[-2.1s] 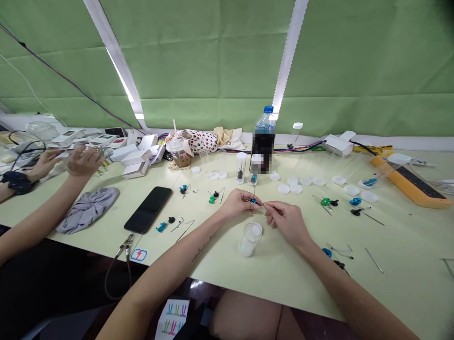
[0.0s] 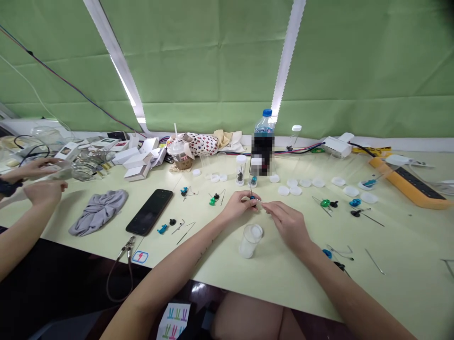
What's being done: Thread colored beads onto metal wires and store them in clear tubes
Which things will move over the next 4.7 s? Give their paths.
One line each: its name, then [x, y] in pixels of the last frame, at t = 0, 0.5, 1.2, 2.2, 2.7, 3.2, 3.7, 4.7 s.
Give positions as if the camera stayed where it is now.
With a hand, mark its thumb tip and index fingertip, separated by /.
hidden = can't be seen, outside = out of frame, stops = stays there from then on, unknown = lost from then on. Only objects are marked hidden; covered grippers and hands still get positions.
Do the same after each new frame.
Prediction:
blue bead on a bent wire: [252, 198] [252, 195] [260, 205] [280, 208] [255, 205] [253, 200] [247, 199] [247, 202]
clear plastic tube: [250, 241] [250, 241] [250, 241] [253, 244] [244, 213] [242, 208] [246, 202] [247, 198]
straight metal pin: [251, 191] hidden hidden hidden hidden hidden hidden [266, 199]
left hand: [260, 201]/[260, 200] [254, 193]/[258, 193] [262, 201]/[268, 206] [252, 254]/[274, 250] [254, 221]/[267, 206] [260, 212]/[266, 199] [253, 192]/[251, 170] [257, 199]/[253, 180]
right hand: [273, 211]/[261, 208] [267, 210]/[265, 210] [276, 199]/[271, 197] [304, 188]/[304, 197] [270, 187]/[269, 193] [263, 188]/[259, 184] [262, 200]/[259, 198] [275, 206]/[271, 207]

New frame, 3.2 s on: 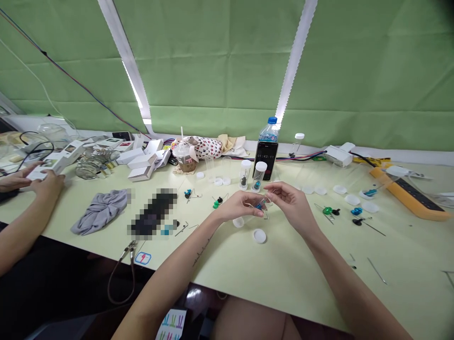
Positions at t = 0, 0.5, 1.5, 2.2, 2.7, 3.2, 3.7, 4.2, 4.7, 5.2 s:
clear plastic tube: [247, 212] [252, 206] [253, 202] [257, 203] [260, 204] [260, 204] [259, 205] [260, 204] [261, 204] [265, 207]
left hand: [265, 217]/[271, 204] [259, 197]/[257, 175] [262, 204]/[259, 185] [274, 217]/[267, 188] [276, 219]/[272, 197] [274, 217]/[271, 195] [275, 221]/[273, 197] [273, 218]/[268, 191] [274, 221]/[267, 190] [272, 224]/[272, 199]
right hand: [269, 193]/[265, 190] [266, 205]/[263, 202] [279, 211]/[274, 212] [290, 198]/[280, 197] [289, 196]/[278, 189] [280, 200]/[271, 198] [281, 204]/[269, 207] [287, 207]/[271, 193] [283, 208]/[268, 191] [292, 201]/[279, 185]

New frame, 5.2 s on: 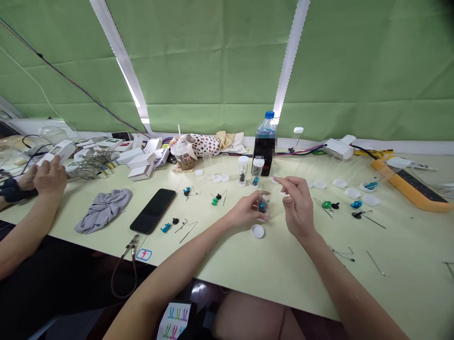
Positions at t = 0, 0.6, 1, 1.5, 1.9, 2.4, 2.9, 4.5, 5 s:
blue bead on a bent wire: [262, 207] [249, 200] [251, 200] [253, 201] hidden hidden hidden hidden [261, 214]
clear plastic tube: [263, 202] [250, 195] [252, 196] [261, 195] [264, 204] [269, 216] [271, 220] hidden [265, 212]
white tube cap: [258, 230] [257, 223] [272, 192] [277, 185] [275, 189] [275, 205] [276, 207] hidden [274, 200]
straight metal pin: [262, 198] [257, 194] [254, 191] [263, 191] hidden hidden hidden hidden hidden
left hand: [269, 220]/[270, 195] [253, 190]/[251, 190] [260, 196]/[257, 193] [266, 206]/[267, 193] [268, 208]/[273, 199] [273, 221]/[275, 219] [276, 225]/[275, 222] unknown
right hand: [288, 195]/[276, 180] [258, 228]/[253, 223] [269, 197]/[270, 187] [281, 187]/[274, 176] [273, 195]/[268, 179] [271, 204]/[264, 197] [271, 206]/[265, 202] [278, 212]/[270, 205] [279, 204]/[267, 193]

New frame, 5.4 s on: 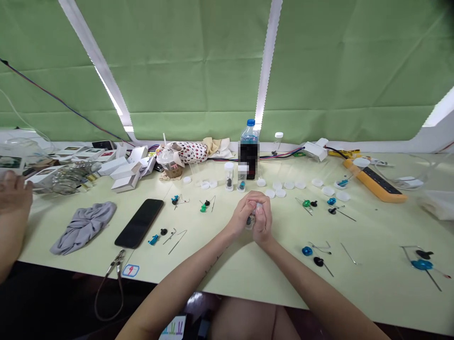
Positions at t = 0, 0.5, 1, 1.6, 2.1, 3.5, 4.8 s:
blue bead on a bent wire: [249, 221] [246, 216] [249, 186] stops
clear plastic tube: [252, 218] [248, 212] [251, 180] stops
white tube cap: [258, 206] [250, 201] [254, 169] stops
clear plastic tube: hidden hidden hidden hidden [286, 181] [257, 208] [247, 238]
white tube cap: [270, 194] [270, 194] [270, 194] [270, 194] [270, 194] [270, 195] [265, 208]
left hand: [257, 201]/[266, 201] [239, 194]/[253, 195] [235, 191]/[239, 196] [238, 192]/[241, 196] [238, 192]/[241, 196] [260, 221]/[262, 207] [203, 185]/[205, 188]
right hand: [259, 207]/[250, 202] [247, 212]/[247, 192] [252, 178]/[255, 165] [285, 164]/[285, 155] [282, 168]/[283, 158] [273, 199]/[269, 195] [253, 241]/[246, 227]

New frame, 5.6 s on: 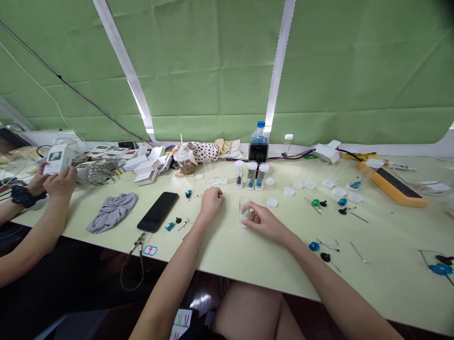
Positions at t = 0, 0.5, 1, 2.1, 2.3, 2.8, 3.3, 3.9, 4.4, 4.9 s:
clear plastic tube: [245, 212] [258, 200] stops
bent metal wire: hidden hidden hidden [220, 189] [236, 203] [247, 209] [246, 217] [248, 221] [241, 216] hidden
black bead: [218, 198] [218, 198] [218, 198] [218, 198] [218, 198] [218, 198] [218, 198] [222, 190] [233, 213] [233, 212]
left hand: [223, 198]/[223, 196] [216, 189]/[218, 190] [211, 193]/[215, 193] [219, 192]/[220, 193] [233, 202]/[234, 203] [243, 206]/[243, 207] [213, 194]/[215, 193] [221, 190]/[223, 192] [236, 209]/[235, 206] [219, 203]/[212, 201]
right hand: [245, 222]/[243, 215] [256, 207]/[256, 198] [266, 198]/[278, 183] [247, 214]/[245, 203] [244, 211]/[243, 201] [249, 206]/[250, 209] [246, 208]/[245, 214] [245, 209]/[242, 215] [244, 212]/[243, 217] [251, 212]/[249, 213]

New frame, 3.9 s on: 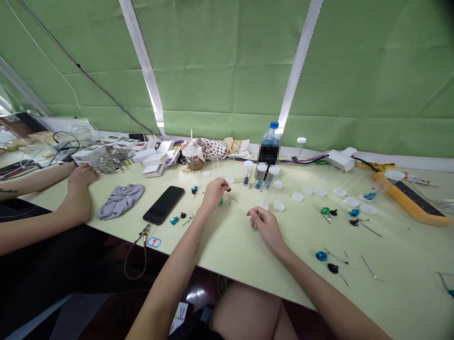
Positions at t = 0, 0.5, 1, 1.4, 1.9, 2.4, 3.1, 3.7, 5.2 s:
bent metal wire: [254, 223] [247, 217] hidden hidden hidden hidden hidden hidden [253, 212]
black bead: [228, 189] [238, 213] [239, 213] [239, 213] [243, 211] [246, 210] stops
green bead: [221, 201] [220, 203] [219, 205] [224, 207] [230, 211] [237, 215] stops
left hand: [228, 189]/[230, 191] [242, 210]/[241, 206] [225, 201]/[217, 199] [222, 199]/[219, 198] [238, 214]/[239, 211] [225, 196]/[226, 194] [222, 196]/[224, 198] [238, 198]/[234, 193] [248, 212]/[246, 206]
right hand: [252, 211]/[248, 217] [251, 214]/[249, 218] [257, 214]/[255, 214] [251, 213]/[250, 213] [245, 211]/[246, 213] [250, 211]/[247, 209] [251, 213]/[246, 212] [260, 213]/[260, 216] [254, 215]/[250, 215]

